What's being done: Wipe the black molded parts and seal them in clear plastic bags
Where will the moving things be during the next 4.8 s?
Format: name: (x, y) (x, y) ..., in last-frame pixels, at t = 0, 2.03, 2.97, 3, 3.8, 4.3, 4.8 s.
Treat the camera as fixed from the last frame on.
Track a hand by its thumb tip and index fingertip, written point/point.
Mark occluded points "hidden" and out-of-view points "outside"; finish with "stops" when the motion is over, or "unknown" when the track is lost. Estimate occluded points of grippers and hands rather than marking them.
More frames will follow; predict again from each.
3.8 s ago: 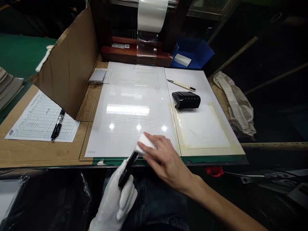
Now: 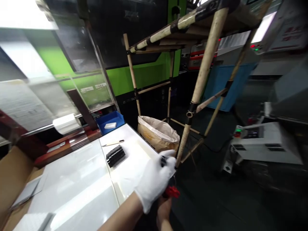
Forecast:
black curved molded part: (164, 161) outside (78, 201) stops
clear plastic film bag: (76, 141) (65, 149) (70, 198) (70, 199) (78, 184) stops
left hand: (173, 158)/(177, 156) outside (59, 206)/(64, 201) (57, 213)/(64, 204) (66, 192)/(63, 203) (81, 192)/(82, 187) unknown

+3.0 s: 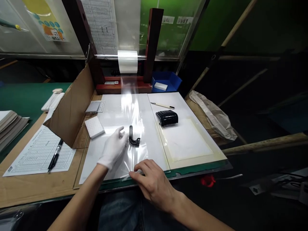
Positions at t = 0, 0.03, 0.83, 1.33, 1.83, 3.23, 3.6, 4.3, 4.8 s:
black curved molded part: hidden hidden hidden (141, 138) hidden (110, 176) (112, 183) (114, 194) (110, 202)
white wiping sponge: (94, 127) (94, 127) (94, 127) (94, 127) (94, 127) (128, 156) (131, 159) (127, 171) (124, 180)
clear plastic film bag: (135, 132) (134, 131) (131, 122) stops
left hand: (128, 133)/(127, 130) (127, 137)/(127, 132) (126, 124)/(123, 130) (148, 132)/(145, 129) unknown
right hand: (138, 176)/(129, 174) (138, 175)/(129, 173) (138, 123)/(137, 118) (159, 146)/(154, 141) (174, 149)/(169, 149) (122, 166)/(118, 151) (122, 184)/(111, 172) unknown

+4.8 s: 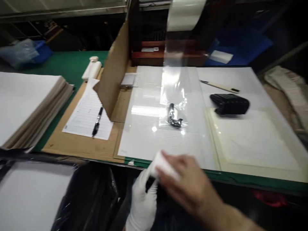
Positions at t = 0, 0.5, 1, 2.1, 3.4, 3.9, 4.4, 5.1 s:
black curved molded part: (150, 183) (154, 174) (151, 178) (155, 167) (165, 181) (158, 183) (162, 177) (161, 180)
white wiping sponge: (164, 166) (163, 178) (167, 162) (179, 150) (179, 178) (176, 167) (185, 154) (192, 162)
left hand: (155, 178)/(155, 164) (156, 179)/(154, 164) (156, 177)/(154, 163) (143, 161)/(152, 152) (155, 164)/(158, 156) (161, 174)/(162, 177) (162, 172)/(159, 202) (161, 171)/(170, 193)
right hand: (168, 178)/(159, 168) (168, 177)/(161, 167) (170, 168)/(162, 157) (172, 165)/(164, 152) (184, 183)/(166, 164) (178, 174)/(166, 164) (179, 171)/(168, 158) (189, 174)/(175, 158)

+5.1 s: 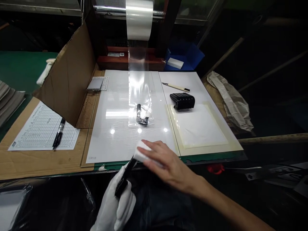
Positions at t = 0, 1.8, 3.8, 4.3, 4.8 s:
black curved molded part: (125, 176) (114, 179) (299, 150) (189, 156) (153, 132)
white wiping sponge: (144, 153) (125, 150) (106, 114) stops
left hand: (125, 168)/(133, 186) (118, 173)/(117, 159) outside (197, 131)/(203, 135) unknown
right hand: (147, 164)/(136, 152) (120, 175)/(107, 164) unknown

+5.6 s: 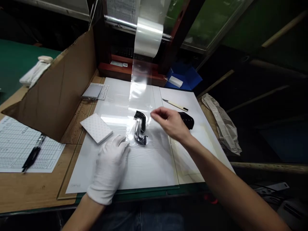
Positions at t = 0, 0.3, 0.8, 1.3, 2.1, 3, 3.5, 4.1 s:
black curved molded part: (139, 137) (139, 137) (141, 152) (140, 151) (139, 155) stops
black curved molded part: (141, 119) (141, 119) (145, 135) (144, 134) (142, 134) (142, 134) (142, 134) (142, 137)
clear plastic film bag: (140, 122) (138, 124) (141, 135) (140, 135) (139, 139) (139, 139) (139, 139) (140, 143)
cream utility knife with black end: (175, 105) (175, 105) (175, 105) (175, 105) (176, 89) (161, 97) (148, 105) (148, 105)
left hand: (128, 146)/(129, 142) (129, 143)/(128, 147) (146, 135)/(148, 128) (147, 127)/(146, 129) (140, 108)/(138, 89) (138, 109)/(136, 92) (140, 106)/(138, 97) (138, 150)/(145, 149)
right hand: (150, 115)/(149, 116) (151, 148)/(150, 149) (154, 166)/(153, 165) (155, 168)/(153, 165) (178, 90)/(176, 92) (162, 99)/(157, 99) (147, 111)/(148, 113) (155, 153)/(150, 153)

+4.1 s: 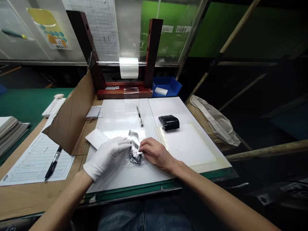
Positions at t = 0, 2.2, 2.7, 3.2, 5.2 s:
black curved molded part: (134, 156) hidden outside hidden hidden
black curved molded part: (135, 141) hidden outside hidden hidden
white wiping sponge: (97, 139) (97, 139) (97, 139) (97, 139) (116, 175)
clear plastic film bag: (135, 148) hidden outside hidden hidden

